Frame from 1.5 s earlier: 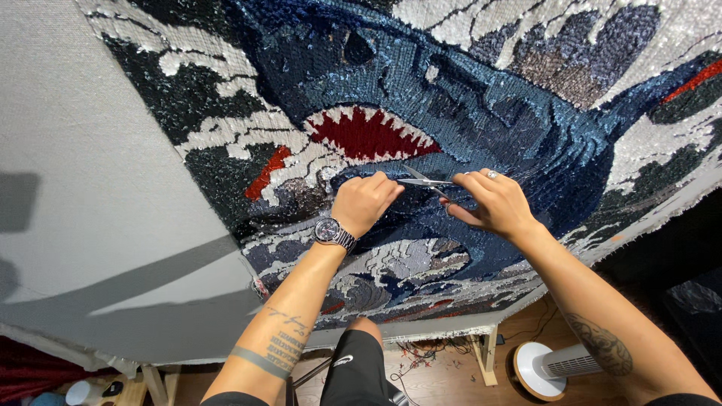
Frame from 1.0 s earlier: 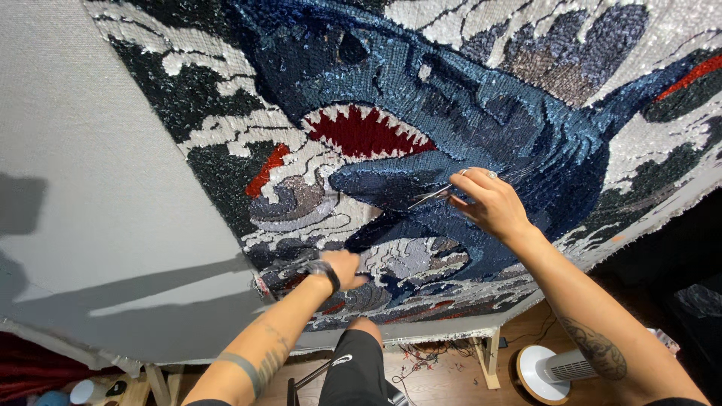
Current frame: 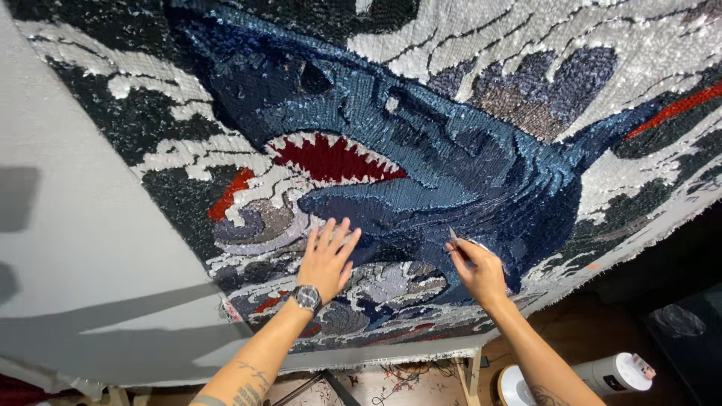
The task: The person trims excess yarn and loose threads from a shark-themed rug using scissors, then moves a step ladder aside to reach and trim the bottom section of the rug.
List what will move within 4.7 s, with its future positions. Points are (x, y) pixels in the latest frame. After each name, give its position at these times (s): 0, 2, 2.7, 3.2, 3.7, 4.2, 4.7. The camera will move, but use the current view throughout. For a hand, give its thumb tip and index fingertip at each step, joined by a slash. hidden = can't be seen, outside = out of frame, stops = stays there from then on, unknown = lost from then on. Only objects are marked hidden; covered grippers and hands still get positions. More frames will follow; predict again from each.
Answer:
small metal scissors: (456, 240) (398, 366) (395, 358) (389, 363) (374, 339) hidden hidden
black step ladder with gray treads: (325, 392) outside outside outside outside outside outside
left hand: (350, 261)/(361, 231) outside outside outside outside outside outside
right hand: (449, 253)/(449, 243) (411, 383)/(409, 374) (406, 371)/(412, 365) (391, 375)/(403, 369) (373, 352)/(388, 347) (439, 366)/(435, 368) (334, 392)/(333, 387)

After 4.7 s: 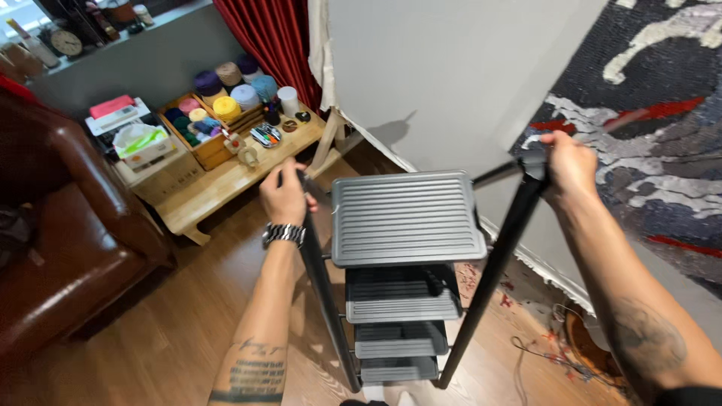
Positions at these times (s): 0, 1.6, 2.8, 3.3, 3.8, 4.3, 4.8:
small metal scissors: hidden (524, 154) (626, 86) (612, 80) (614, 75) (614, 75) (614, 82)
left hand: (291, 161)/(304, 170) (328, 249)/(304, 231) (573, 67)/(571, 64) (578, 64)/(577, 60) (585, 56)/(586, 46) (573, 60)/(569, 65) (577, 64)/(574, 64)
right hand: (542, 139)/(536, 140) (517, 172)/(516, 171) (649, 111)/(653, 92) (645, 103)/(641, 89) (646, 98)/(643, 83) (647, 96)/(643, 84) (652, 104)/(641, 92)

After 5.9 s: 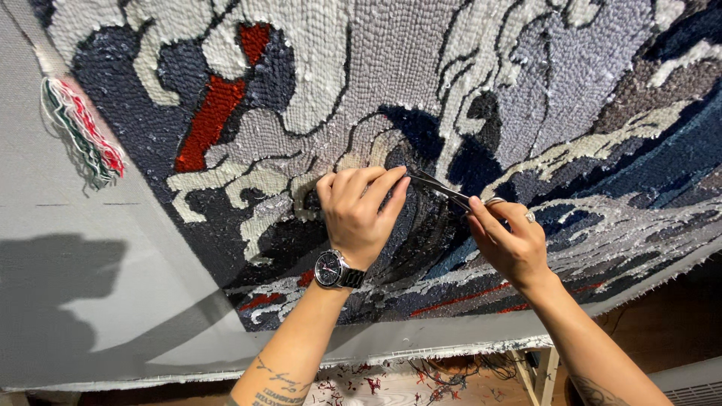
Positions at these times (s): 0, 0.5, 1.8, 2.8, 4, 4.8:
small metal scissors: (443, 189) (464, 186) (459, 184) (529, 183) (527, 188) (535, 176)
left hand: (405, 179)/(402, 173) (409, 182)/(409, 181) (427, 170)/(424, 162) (508, 172)/(509, 169) (519, 161)/(521, 151) (525, 162)/(527, 152)
right hand: (476, 215)/(470, 203) (490, 211)/(483, 197) (486, 209)/(480, 195) (541, 212)/(548, 194) (531, 211)/(542, 193) (538, 201)/(547, 184)

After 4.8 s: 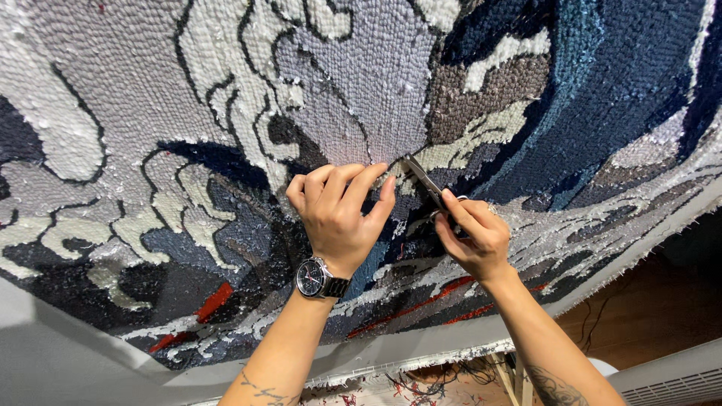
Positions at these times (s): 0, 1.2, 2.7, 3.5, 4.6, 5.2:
small metal scissors: (430, 187) (429, 159) (404, 149) (408, 141) (366, 122) (368, 144)
left hand: (388, 180)/(382, 170) (359, 123)/(341, 107) (348, 116)/(347, 109) (347, 129)/(349, 125) (302, 115)/(288, 100) (301, 111)/(287, 95)
right hand: (439, 213)/(439, 195) (442, 187)/(445, 171) (415, 185)/(419, 160) (413, 169)/(412, 148) (390, 165)/(376, 139) (383, 183)/(380, 155)

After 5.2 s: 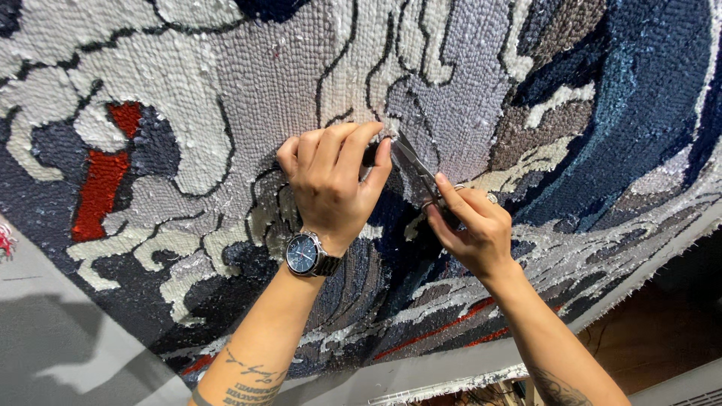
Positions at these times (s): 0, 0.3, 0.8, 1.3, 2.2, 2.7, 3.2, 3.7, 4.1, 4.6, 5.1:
small metal scissors: (421, 170) (421, 168) (417, 165) (420, 164) (462, 202) (518, 223) (562, 213) (568, 201) (557, 196) (543, 194) (538, 190)
left hand: (385, 140)/(377, 126) (383, 142)/(375, 128) (383, 143)/(375, 129) (384, 143)/(376, 128) (425, 170)/(405, 173) (460, 165)/(455, 136) (517, 176)/(512, 141) (531, 176)/(524, 156) (533, 168)/(527, 173) (548, 172)/(535, 168) (539, 170)/(530, 165)
right hand: (432, 205)/(434, 180) (436, 203)/(430, 180) (429, 199)/(429, 173) (428, 201)/(432, 174) (461, 235)/(474, 210) (514, 253)/(527, 235) (553, 240)/(564, 217) (568, 228)/(588, 207) (570, 219)/(587, 204) (560, 218)/(576, 203) (554, 215)/(566, 197)

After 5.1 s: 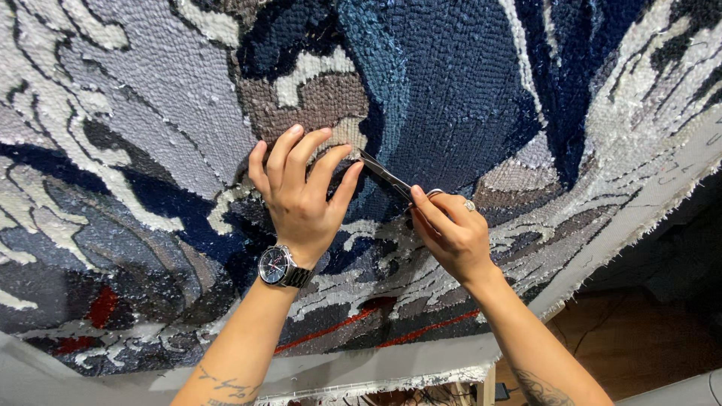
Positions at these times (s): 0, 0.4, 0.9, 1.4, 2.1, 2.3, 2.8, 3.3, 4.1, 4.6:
small metal scissors: (394, 182) (399, 185) (393, 186) (396, 189) (397, 203) (404, 187) (425, 180) (382, 203) (365, 202) (386, 218)
left hand: (359, 158)/(347, 151) (359, 159)/(349, 152) (349, 163)/(346, 158) (348, 165)/(344, 154) (369, 186)/(362, 176) (315, 174)/(330, 188) (360, 226)/(342, 219) (321, 188)/(324, 183) (321, 195)/(312, 178) (337, 211)/(322, 211)
right hand: (417, 210)/(416, 190) (422, 212)/(420, 197) (413, 214)/(416, 193) (415, 215)/(411, 197) (411, 220)/(406, 201) (421, 211)/(419, 189) (428, 213)/(437, 186) (410, 229)/(405, 209) (407, 226)/(391, 216) (407, 242)/(399, 224)

